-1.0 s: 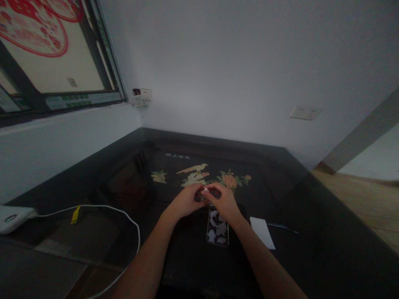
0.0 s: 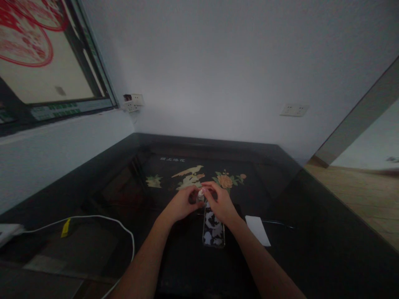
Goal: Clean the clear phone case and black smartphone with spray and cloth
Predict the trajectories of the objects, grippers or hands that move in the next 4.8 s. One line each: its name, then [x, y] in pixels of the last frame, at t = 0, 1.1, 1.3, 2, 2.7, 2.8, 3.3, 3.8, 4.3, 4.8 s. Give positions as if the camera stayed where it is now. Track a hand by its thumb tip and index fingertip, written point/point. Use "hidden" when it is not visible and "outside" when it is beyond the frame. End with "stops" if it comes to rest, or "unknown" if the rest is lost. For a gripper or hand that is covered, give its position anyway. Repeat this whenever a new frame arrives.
white cleaning cloth: [257, 231] [257, 231] [257, 231] [257, 231] [257, 231] [257, 231] [257, 231] [257, 231] [257, 231] [257, 221]
left hand: [203, 204]/[201, 197] [201, 204]/[201, 198] [201, 204]/[201, 197] [203, 203]/[202, 196] [201, 203]/[201, 198] [201, 202]/[200, 198] [205, 205]/[200, 193] [208, 212]/[194, 217] [207, 224]/[199, 226] [205, 221]/[199, 224]
right hand: [205, 190]/[201, 186] [199, 197]/[198, 187] [198, 199]/[198, 185] [201, 196]/[196, 189] [200, 195]/[198, 186] [199, 195]/[198, 186] [219, 185]/[218, 181] [251, 199]/[251, 202] [259, 223]/[259, 216] [257, 216]/[262, 218]

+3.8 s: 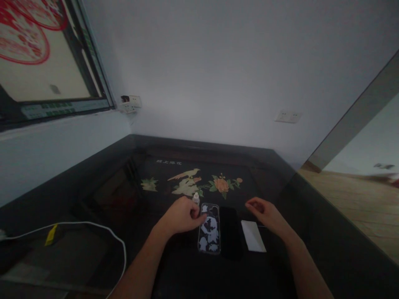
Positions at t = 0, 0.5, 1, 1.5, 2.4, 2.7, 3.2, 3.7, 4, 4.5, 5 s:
clear patterned phone case: [209, 228] [209, 228] [212, 230] [221, 230] [221, 220] [225, 225] [221, 218] [221, 221] [222, 223] [218, 222] [212, 221]
white cleaning cloth: [253, 236] [253, 236] [256, 225] [252, 193] [240, 237] [255, 193] [233, 229] [250, 196] [237, 202] [249, 243] [253, 194]
left hand: [204, 217]/[189, 222] [202, 230]/[194, 232] [200, 227]/[194, 230] [218, 223]/[211, 218] [218, 220]/[215, 213] [219, 222]/[216, 214] [215, 216]/[213, 210] [215, 218]/[213, 211] [217, 217]/[214, 211] [212, 216]/[214, 212] [217, 206]/[226, 221]
right hand: [246, 204]/[247, 207] [255, 229]/[255, 221] [253, 221]/[257, 223] [250, 196]/[251, 195] [230, 234]/[229, 229] [247, 198]/[246, 195] [226, 243]/[222, 237] [242, 201]/[243, 201] [231, 212]/[228, 207] [238, 247]/[235, 241] [247, 194]/[247, 193]

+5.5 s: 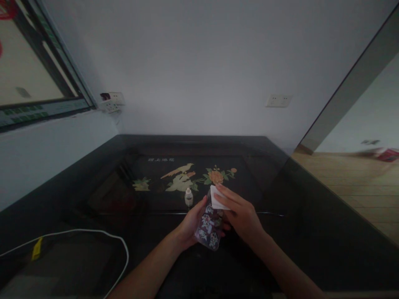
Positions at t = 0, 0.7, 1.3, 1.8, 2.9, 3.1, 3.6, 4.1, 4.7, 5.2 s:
clear patterned phone case: [211, 222] [210, 214] [210, 217] [210, 216] [210, 218] [211, 219] [208, 218] [206, 223] stops
white cleaning cloth: [219, 199] [217, 248] [216, 200] outside [216, 298] [231, 263] [211, 269] [241, 229] [227, 203] [242, 202]
left hand: [206, 196]/[224, 211] [200, 193]/[222, 203] [201, 194]/[220, 200] [200, 193]/[222, 203] [202, 192]/[222, 205] [203, 193]/[222, 208] [202, 193]/[220, 210] [206, 195]/[226, 211] [205, 195]/[223, 213] [216, 204]/[212, 215]
right hand: [225, 205]/[213, 195] [219, 245]/[208, 237] [222, 208]/[208, 200] outside outside [232, 262]/[224, 254] [220, 278]/[201, 270] [243, 232]/[238, 222] [232, 210]/[225, 200] [243, 199]/[242, 198]

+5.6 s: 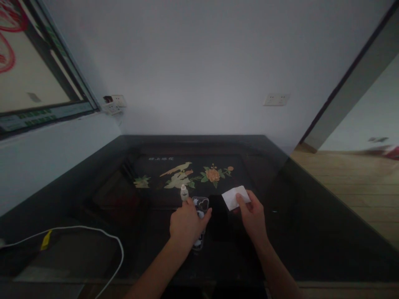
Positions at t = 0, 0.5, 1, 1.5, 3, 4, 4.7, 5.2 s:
clear patterned phone case: [201, 223] [199, 216] [197, 214] [197, 213] [190, 222] stops
white cleaning cloth: [236, 198] [235, 198] [234, 198] [237, 197] [245, 192] [243, 193] [240, 195] [211, 205]
black smartphone: [219, 218] [219, 218] [219, 218] [219, 218] [222, 209] [222, 211] [212, 218] [208, 223]
left hand: [208, 207]/[192, 207] [205, 203]/[188, 201] [204, 202]/[187, 199] [201, 202]/[188, 198] [227, 208]/[214, 196] [231, 206]/[222, 201] [213, 195]/[222, 202] [208, 194]/[220, 196]
right hand: [237, 194]/[236, 193] [237, 194]/[234, 194] [236, 194]/[234, 194] [240, 192]/[238, 193] [247, 191]/[246, 191] [245, 191]/[245, 191] [241, 191]/[241, 191] [221, 214]/[205, 201]

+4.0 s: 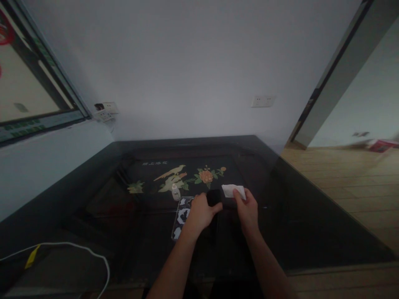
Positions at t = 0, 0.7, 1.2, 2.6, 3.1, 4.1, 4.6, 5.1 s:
white cleaning cloth: [233, 192] [230, 193] [202, 205] [198, 256] [216, 194] [215, 249] [223, 225] [231, 208]
black smartphone: [213, 210] [204, 218] [202, 223] [202, 216] [203, 219] [198, 214] stops
left hand: [222, 205]/[214, 201] [204, 196]/[213, 201] [199, 195]/[211, 196] [194, 192]/[208, 196] [198, 194]/[212, 195] [204, 199]/[201, 201] [199, 193]/[206, 201] [194, 191]/[212, 200]
right hand: [235, 189]/[235, 190] [230, 190]/[231, 190] [212, 214]/[196, 202] [214, 268]/[185, 256] [217, 198]/[211, 188] [217, 245]/[213, 241] [222, 219]/[220, 216] [230, 203]/[228, 200]

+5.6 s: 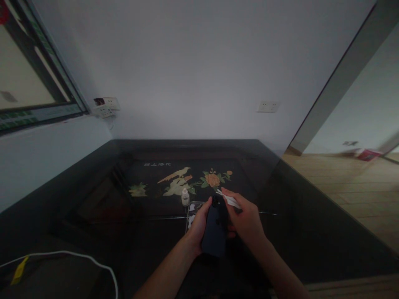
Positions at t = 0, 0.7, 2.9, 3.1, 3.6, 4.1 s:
white cleaning cloth: [228, 199] [219, 290] [236, 289] [258, 238] [227, 252] [237, 274]
left hand: [212, 198]/[230, 210] [206, 195]/[229, 205] [209, 195]/[226, 208] [211, 197]/[222, 213] [210, 197]/[219, 213] [208, 197]/[219, 212]
right hand: [229, 202]/[222, 192] [223, 289]/[206, 279] [243, 267]/[235, 263] [257, 240]/[252, 236] [238, 262]/[222, 257] [247, 288]/[231, 277]

